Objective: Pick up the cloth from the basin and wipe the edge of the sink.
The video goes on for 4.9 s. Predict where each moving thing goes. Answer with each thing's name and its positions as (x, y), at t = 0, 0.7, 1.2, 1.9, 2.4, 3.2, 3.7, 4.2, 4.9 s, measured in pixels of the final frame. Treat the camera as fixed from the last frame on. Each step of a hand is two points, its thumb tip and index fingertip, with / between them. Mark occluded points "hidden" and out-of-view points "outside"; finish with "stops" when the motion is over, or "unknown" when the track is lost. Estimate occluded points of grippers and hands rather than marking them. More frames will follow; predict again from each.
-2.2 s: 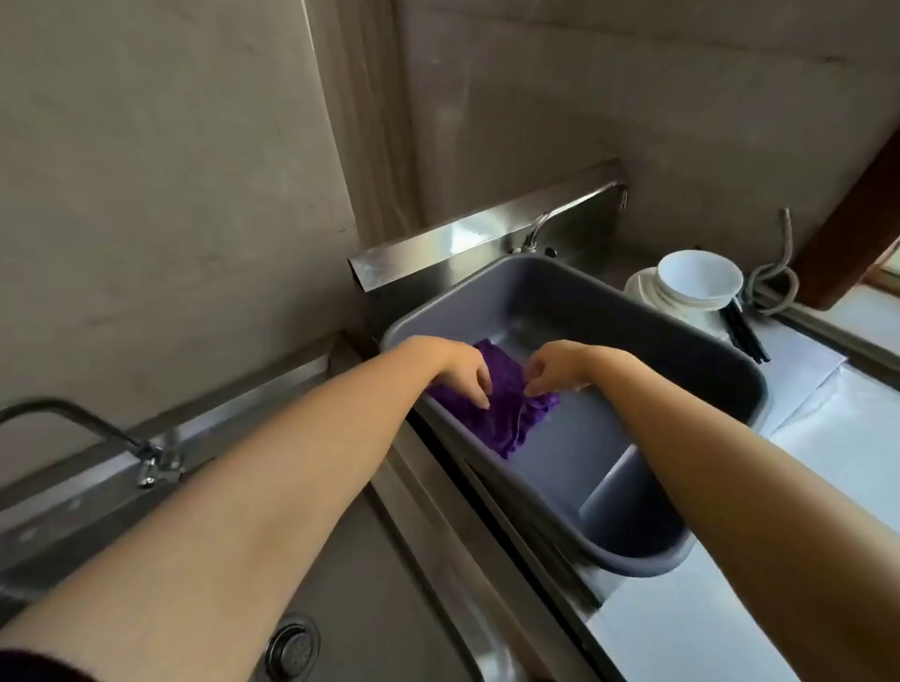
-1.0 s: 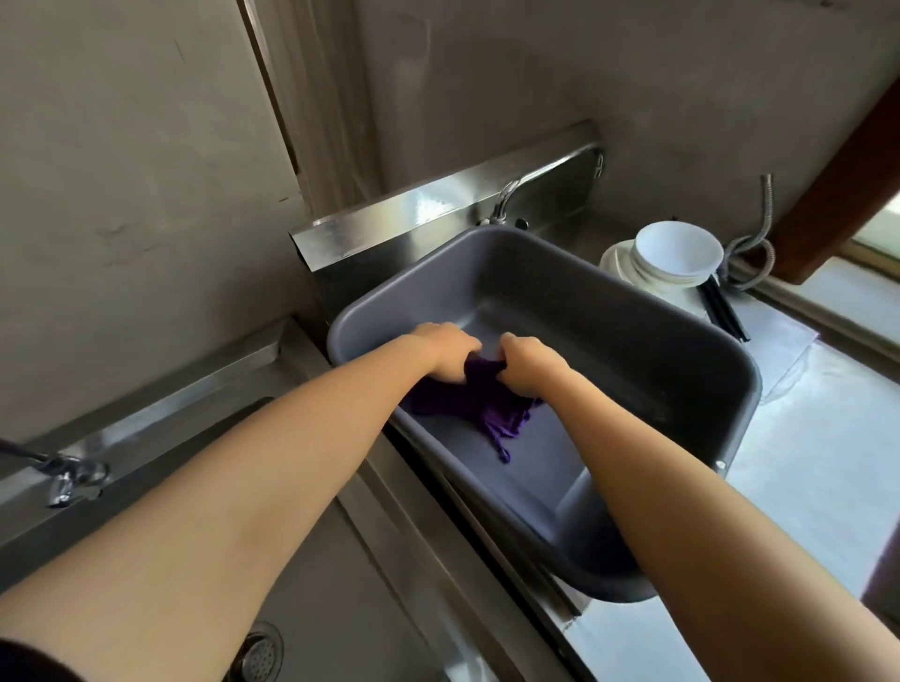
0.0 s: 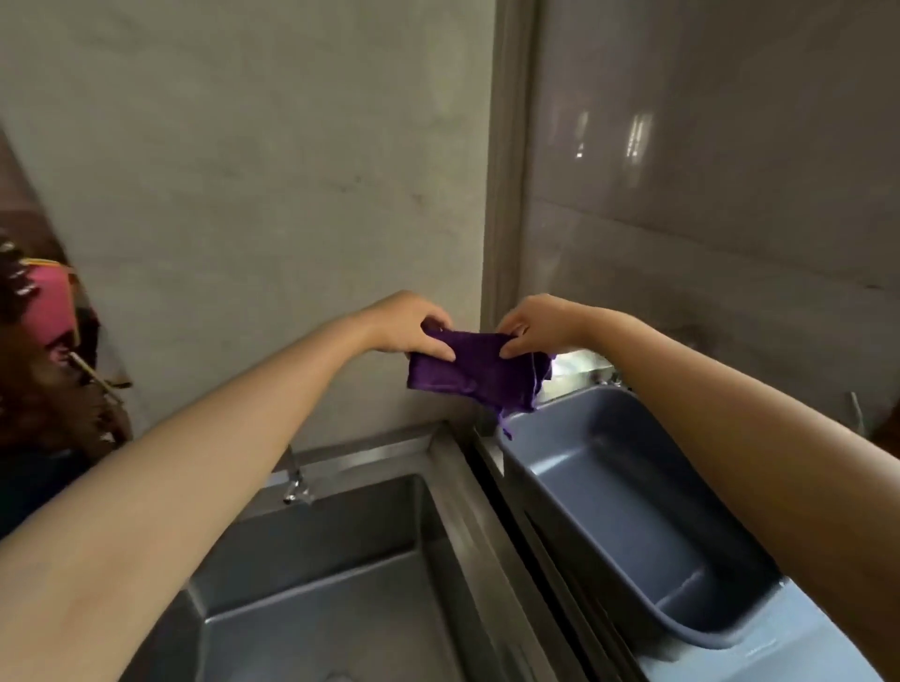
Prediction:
purple cloth: (478, 370) (88, 481) (74, 536) (111, 583) (95, 623) (110, 585) (129, 529) (241, 494) (133, 537)
left hand: (455, 357)/(453, 345) (33, 483)/(64, 450) (34, 534)/(58, 516) (86, 601)/(84, 566) (69, 609)/(72, 585) (68, 612)/(71, 585) (94, 579)/(85, 554) (115, 562)/(96, 542) (116, 559)/(94, 541)
right hand: (502, 349)/(496, 348) (105, 448)/(111, 441) (80, 514)/(80, 511) (104, 613)/(120, 603) (82, 654)/(107, 618) (97, 614)/(114, 574) (129, 547)/(134, 534) (229, 512)/(250, 493) (122, 546)/(127, 519)

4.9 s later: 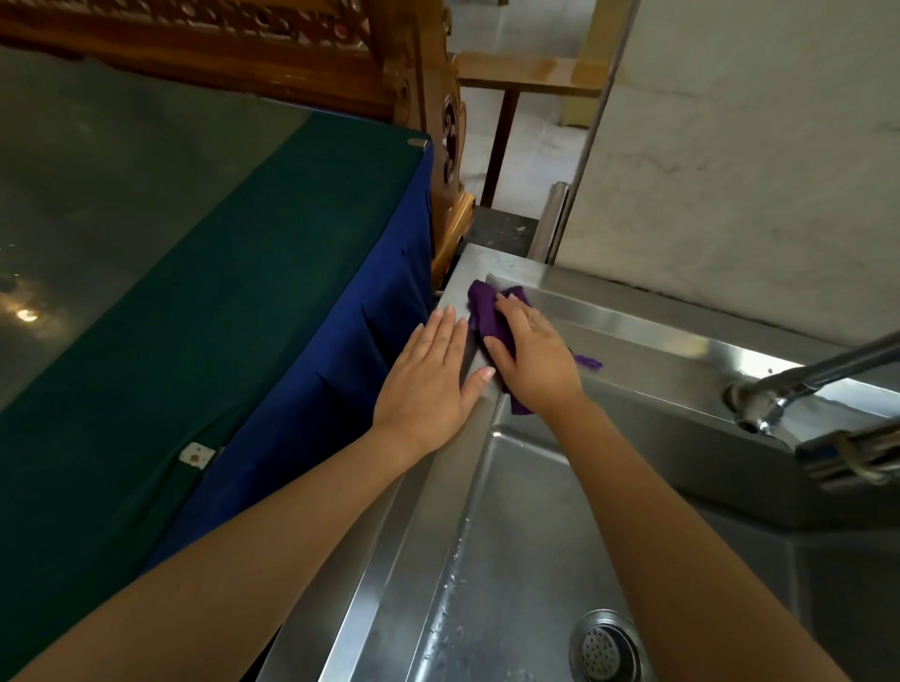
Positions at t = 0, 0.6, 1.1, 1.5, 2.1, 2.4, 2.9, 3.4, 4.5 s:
purple cloth: (501, 326) (541, 306) (475, 305) (453, 332) (418, 398) (397, 451) (340, 565) outside outside
left hand: (488, 361)/(462, 308) (496, 371)/(461, 307) (495, 372)/(461, 307) (464, 414)/(435, 369) (426, 492)/(401, 446) (396, 555)/(378, 495) outside/(330, 604) outside outside
right hand: (487, 334)/(499, 292) (544, 317)/(554, 279) (465, 263)/(450, 253) (444, 290)/(428, 297) (405, 356)/(394, 368) (383, 405)/(370, 414) (326, 521)/(318, 518) (261, 663)/(260, 642) outside

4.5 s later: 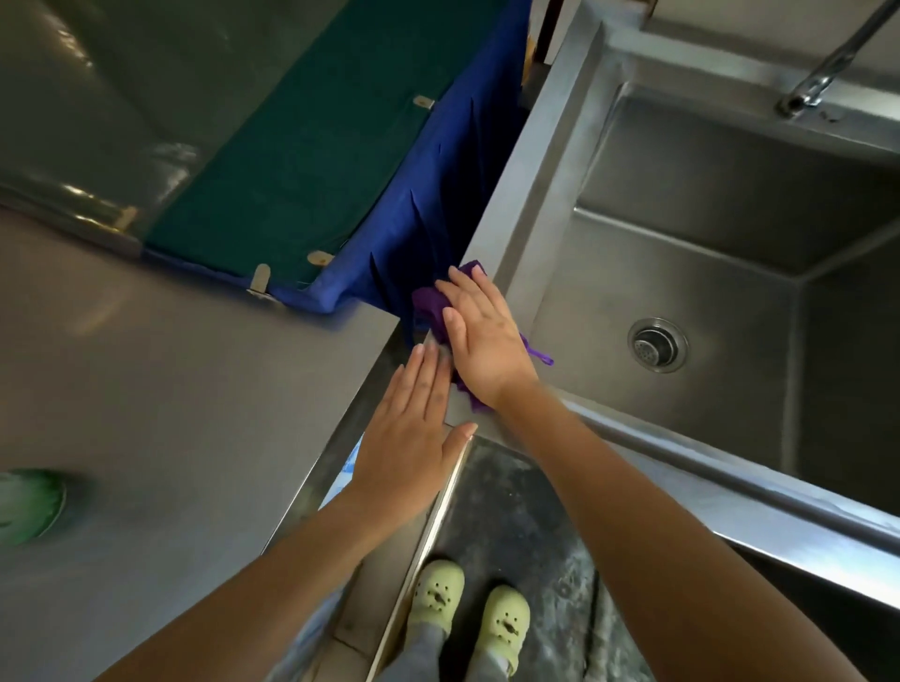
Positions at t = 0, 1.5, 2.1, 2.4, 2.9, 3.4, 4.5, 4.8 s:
purple cloth: (453, 323) (475, 389) (480, 409) (526, 412) (615, 474) (622, 462) (804, 549) (886, 582)
left hand: (469, 411)/(436, 355) (425, 356)/(425, 300) (479, 310)/(504, 272) (495, 328)/(507, 289) (531, 382)/(526, 335) (538, 389)/(531, 337) (729, 491)/(719, 427) (788, 515)/(772, 444)
right hand: (452, 305)/(442, 278) (423, 386)/(430, 341) (448, 414)/(459, 375) (507, 397)/(513, 387) (580, 406)/(589, 380) (570, 406)/(569, 394) (777, 483)/(749, 473) (854, 513)/(823, 499)

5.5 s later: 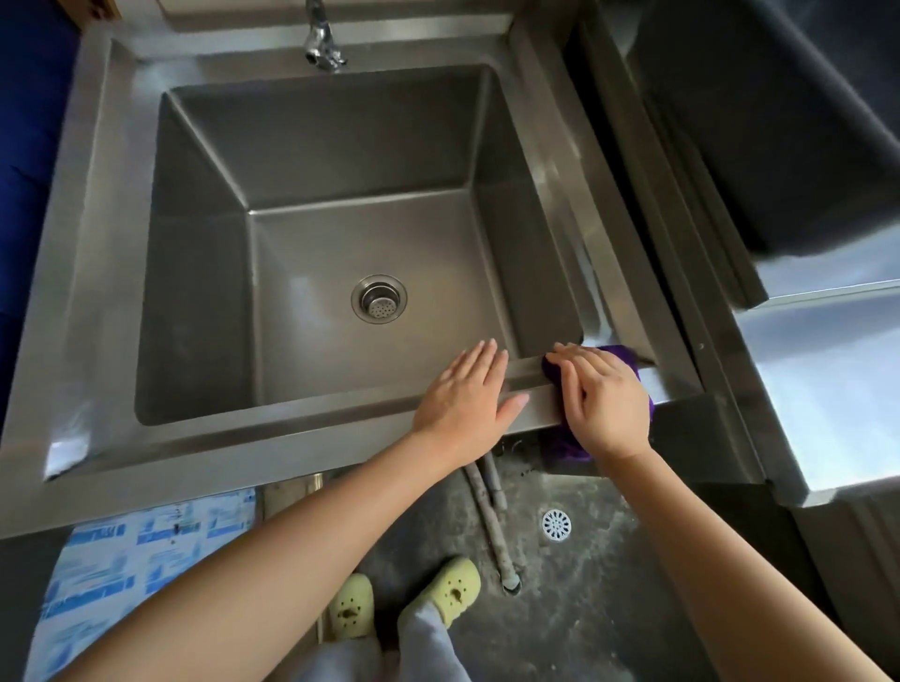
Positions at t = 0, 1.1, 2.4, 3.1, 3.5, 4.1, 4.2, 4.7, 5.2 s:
purple cloth: (596, 397) (628, 305) (599, 245) (565, 156) (546, 115) (531, 82) (530, 78) (518, 57) (510, 69)
left hand: (523, 389)/(503, 338) (590, 373)/(563, 323) (612, 219)/(595, 189) (576, 127)/(559, 106) (556, 83)/(540, 66) (538, 55)/(527, 33) (538, 48)/(526, 31) (525, 25)/(513, 22) (519, 44)/(511, 36)
right hand: (567, 360)/(552, 360) (573, 270)/(583, 241) (633, 281)/(639, 250) (578, 198)/(604, 160) (563, 160)/(583, 140) (546, 101)/(567, 66) (544, 95)/(563, 62) (539, 74)/(553, 41) (532, 81)/(537, 49)

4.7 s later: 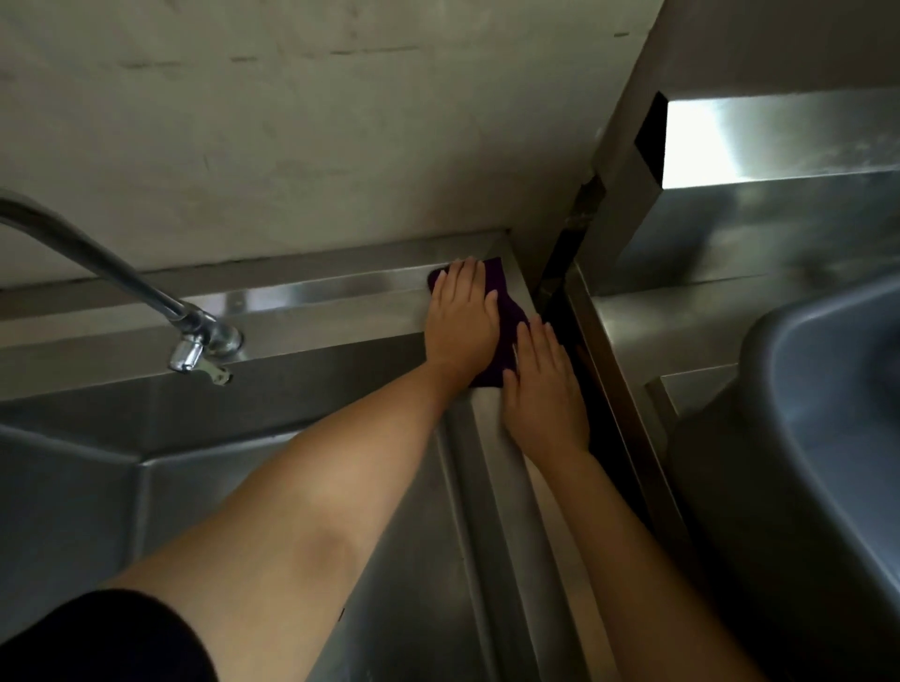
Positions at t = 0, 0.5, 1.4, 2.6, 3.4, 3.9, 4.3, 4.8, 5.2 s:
purple cloth: (482, 318) (473, 335) (483, 410) (399, 297) (213, 292) (226, 310) (247, 313) (245, 328) (268, 324)
left hand: (489, 291)/(475, 269) (482, 311)/(474, 289) (487, 412)/(486, 379) (118, 214)/(132, 223) (118, 212)/(125, 267) (127, 215)/(123, 269) stops
right hand: (510, 363)/(528, 316) (502, 371)/(507, 326) (518, 368)/(503, 349) (392, 317)/(412, 283) (211, 304)/(181, 302) (219, 303)/(191, 306) (262, 324)/(250, 300) (240, 335)/(220, 311) (260, 325)/(257, 304)

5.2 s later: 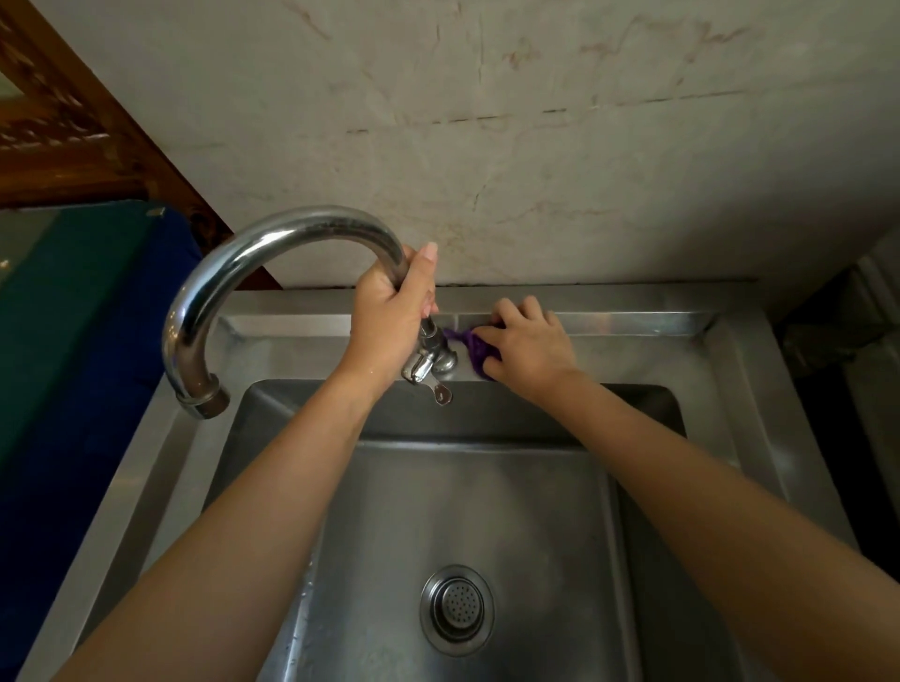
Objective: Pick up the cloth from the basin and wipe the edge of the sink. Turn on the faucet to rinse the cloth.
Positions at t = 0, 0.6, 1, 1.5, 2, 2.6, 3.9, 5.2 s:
purple cloth: (485, 349) (582, 358) (670, 335) (528, 332) (668, 354) (671, 511) (370, 497) (365, 467)
small chrome faucet handle: (439, 391) (439, 391) (439, 391) (439, 391) (439, 391) (439, 391) (455, 382) (454, 366)
left hand: (429, 247)/(424, 295) (434, 241)/(426, 286) (435, 236)/(428, 286) (432, 240)/(429, 283) (429, 243)/(427, 290) (411, 345)/(391, 305) (352, 493)/(363, 486) (340, 466)/(361, 456)
right hand: (481, 350)/(476, 328) (570, 377)/(583, 345) (656, 350)/(677, 329) (508, 361)/(513, 337) (667, 382)/(671, 356) (678, 520)/(686, 495) (442, 357)/(449, 367) (438, 354)/(455, 332)

